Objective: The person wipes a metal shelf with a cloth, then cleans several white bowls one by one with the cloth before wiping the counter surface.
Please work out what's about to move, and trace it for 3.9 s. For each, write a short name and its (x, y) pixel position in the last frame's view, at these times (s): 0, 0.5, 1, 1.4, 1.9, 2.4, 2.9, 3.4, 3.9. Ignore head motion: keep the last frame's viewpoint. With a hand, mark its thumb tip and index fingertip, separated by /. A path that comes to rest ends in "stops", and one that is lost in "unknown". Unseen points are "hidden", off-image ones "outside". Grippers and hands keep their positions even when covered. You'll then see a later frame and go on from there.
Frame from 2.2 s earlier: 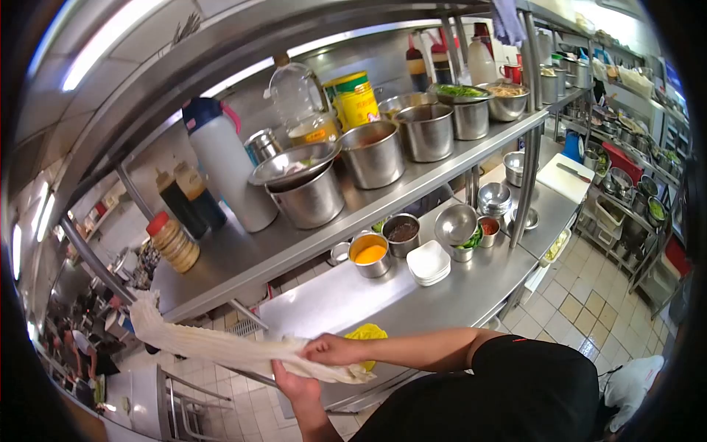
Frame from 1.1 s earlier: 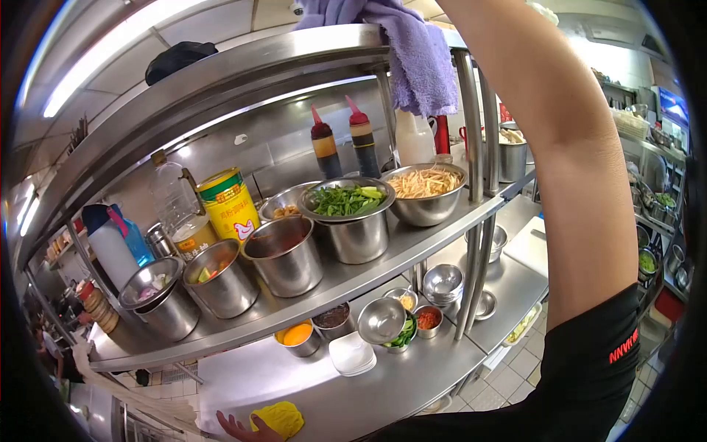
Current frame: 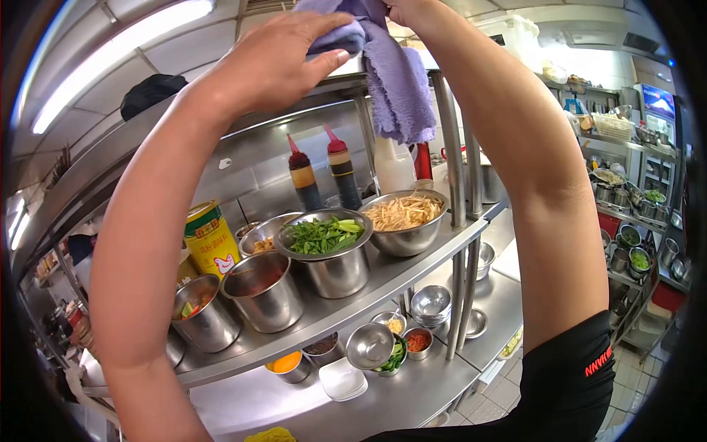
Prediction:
purple towel: (395, 75) (525, 168) (619, 299) (470, 375) (430, 383) (444, 362) (417, 397) (413, 395) (348, 409)
white square bowl: (342, 379) (342, 379) (342, 379) (342, 379) (342, 379) (342, 379) (338, 383) (331, 389) (325, 402)

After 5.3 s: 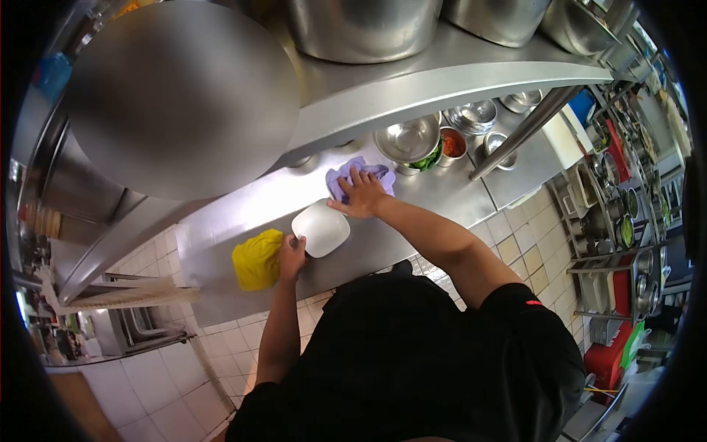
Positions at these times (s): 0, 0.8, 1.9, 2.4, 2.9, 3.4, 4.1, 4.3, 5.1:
purple towel: (359, 178) (381, 202) (459, 229) (460, 227) (430, 213) (383, 201) (398, 212) (372, 179) (369, 199)
white square bowl: (362, 183) (362, 183) (362, 183) (362, 183) (355, 178) (355, 178) (309, 227) (318, 230) (329, 238)
shallow steel bowl: (407, 137) (407, 137) (422, 120) stops
left hand: (304, 235)/(297, 236) (335, 174)/(325, 178) (400, 120)/(393, 130) (339, 170)/(321, 173) (332, 170)/(327, 174) (329, 181)/(325, 174) (287, 226)/(287, 226) (294, 228)/(291, 233) (337, 191)/(325, 193)
right hand: (334, 202)/(345, 171) (367, 207)/(378, 200) (467, 220)/(461, 226) (478, 207)/(464, 209) (453, 187)/(431, 190) (379, 221)/(374, 200) (401, 186)/(382, 190) (373, 168)/(376, 165) (349, 225)/(358, 202)

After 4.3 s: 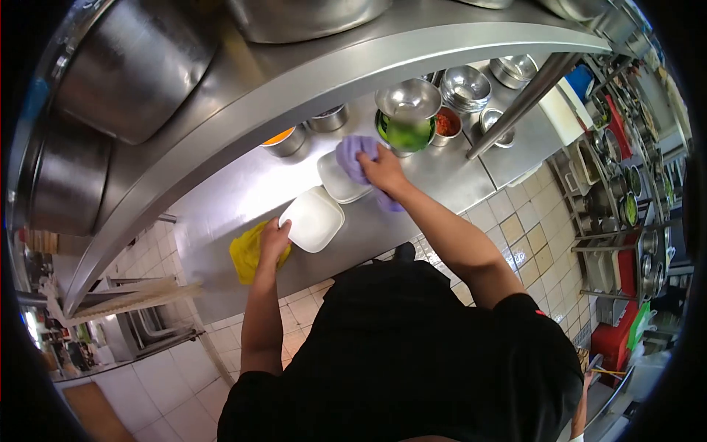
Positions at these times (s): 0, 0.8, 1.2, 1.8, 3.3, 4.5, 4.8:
purple towel: (362, 164) (361, 184) (411, 202) (392, 181) (368, 193) (367, 158) (383, 172)
white square bowl: (340, 177) (340, 177) (362, 181) (360, 172) (322, 220) (322, 220) hidden
white square bowl: hidden hidden hidden hidden (357, 183) (386, 196) (310, 221)
left hand: (287, 218)/(286, 223) (329, 178)/(317, 181) (330, 172)/(322, 176) (325, 171)/(324, 160) (336, 193)/(324, 198) (362, 189)/(360, 181) (288, 219)/(284, 215)
right hand: (362, 152)/(366, 148) (342, 212)/(350, 187) (400, 188)/(403, 190) (387, 189)/(385, 175) (351, 226)/(362, 202) (396, 162)/(371, 160) (395, 147)/(374, 151)

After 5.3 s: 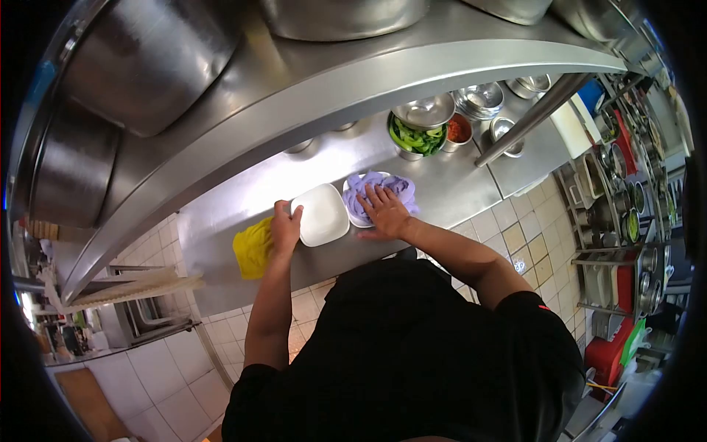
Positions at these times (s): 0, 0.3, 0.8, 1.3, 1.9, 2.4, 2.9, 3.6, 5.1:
purple towel: (379, 194) (389, 191) (434, 206) (374, 171) (380, 181) (383, 188) (399, 197) (405, 193) (500, 272)
white square bowl: (360, 204) (360, 204) (407, 180) (397, 217) (312, 224) (333, 218) (333, 218) (333, 218) hidden
white square bowl: hidden hidden hidden hidden (380, 176) (380, 176) (384, 185) (364, 220) (341, 164)
left hand: (301, 206)/(287, 202) (333, 177)/(318, 169) (353, 170)/(345, 168) (357, 207)/(354, 199) (295, 205)/(285, 196) (347, 173)/(339, 168) (357, 177)/(352, 173) (337, 214)/(336, 219) (326, 171)/(313, 172)
right hand: (361, 226)/(362, 191) (380, 217)/(374, 199) (426, 193)/(425, 198) (399, 173)/(374, 174) (360, 202)/(372, 170) (364, 210)/(374, 189) (377, 216)/(384, 202) (418, 168)/(393, 168) (531, 267)/(515, 248)

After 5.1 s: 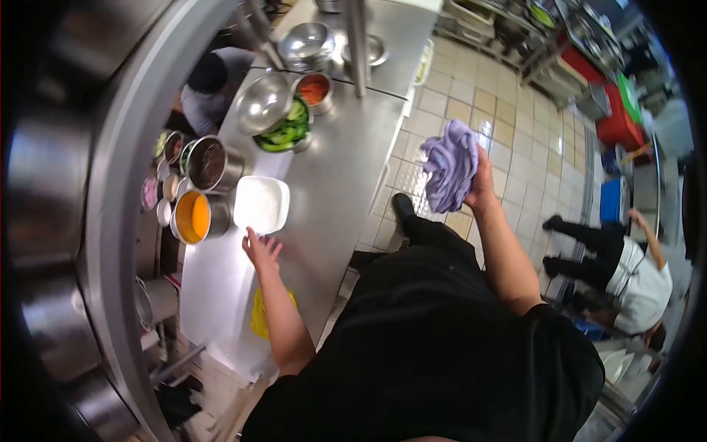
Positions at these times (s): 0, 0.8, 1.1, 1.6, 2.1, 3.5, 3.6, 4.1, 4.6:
purple towel: (451, 166) (454, 201) (469, 181) (405, 94) (414, 74) (433, 116) (438, 139) (413, 187) (395, 166)
left hand: (252, 224)/(248, 231) (401, 219)/(395, 220) (402, 221)/(398, 227) (378, 223)/(373, 231) (388, 188)/(386, 201) (458, 220)/(458, 219) (463, 227)/(464, 226) (466, 248)/(464, 254) (417, 227)/(415, 229)
right hand: (473, 136)/(443, 134) (461, 186)/(458, 183) (470, 159)/(459, 161) (394, 69)/(383, 79) (394, 64)/(388, 74) (419, 120)/(409, 134) (425, 148)/(416, 161) (394, 197)/(395, 197) (373, 175)/(380, 173)

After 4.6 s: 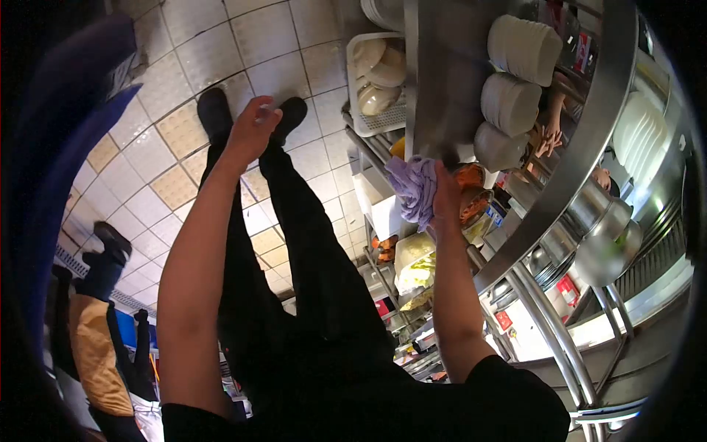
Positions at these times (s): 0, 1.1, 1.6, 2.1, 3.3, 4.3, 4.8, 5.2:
purple towel: (412, 190) hidden hidden hidden (402, 307) (556, 283) (558, 286) (564, 336)
stack of white square bowls: hidden hidden hidden hidden (442, 237) (619, 232) (623, 234) (629, 237)
right hand: (441, 159)/(423, 160) (455, 124)/(446, 115) (440, 92)/(427, 86) (437, 75)/(421, 70) (427, 259)/(449, 172) (605, 263)/(582, 228) (590, 277)/(574, 243) (572, 329)/(583, 310)

